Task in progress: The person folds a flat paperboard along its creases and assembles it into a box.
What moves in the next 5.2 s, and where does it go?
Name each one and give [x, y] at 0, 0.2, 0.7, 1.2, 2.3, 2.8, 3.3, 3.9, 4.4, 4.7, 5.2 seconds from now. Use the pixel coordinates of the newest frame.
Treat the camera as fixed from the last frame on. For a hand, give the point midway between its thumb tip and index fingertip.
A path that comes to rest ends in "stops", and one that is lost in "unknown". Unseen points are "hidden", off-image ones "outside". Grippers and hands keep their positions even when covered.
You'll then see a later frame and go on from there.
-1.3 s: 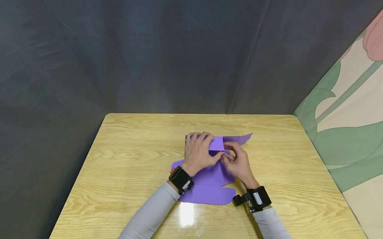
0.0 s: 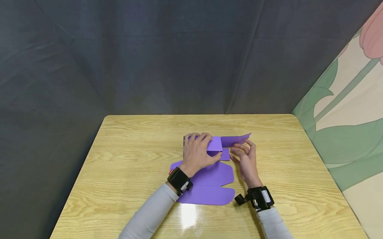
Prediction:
left hand: [221, 147] [220, 147] [221, 147] [221, 147] [221, 145] [215, 145] [200, 140] stops
right hand: [245, 144] [247, 141] [242, 139] [240, 141] [239, 148] [232, 150] [233, 150] [228, 151] [222, 153] [224, 158] [221, 153]

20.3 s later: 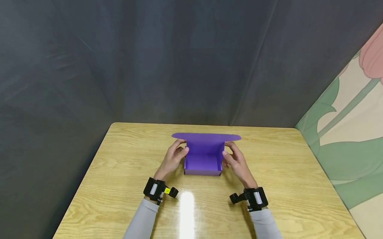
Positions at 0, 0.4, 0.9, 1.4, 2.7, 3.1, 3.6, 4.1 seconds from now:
left hand: [192, 146] [192, 147] [193, 148] [195, 149] [194, 157] [196, 160] [194, 159] [193, 149]
right hand: [227, 148] [227, 149] [227, 148] [226, 151] [225, 158] [223, 158] [223, 159] [225, 150]

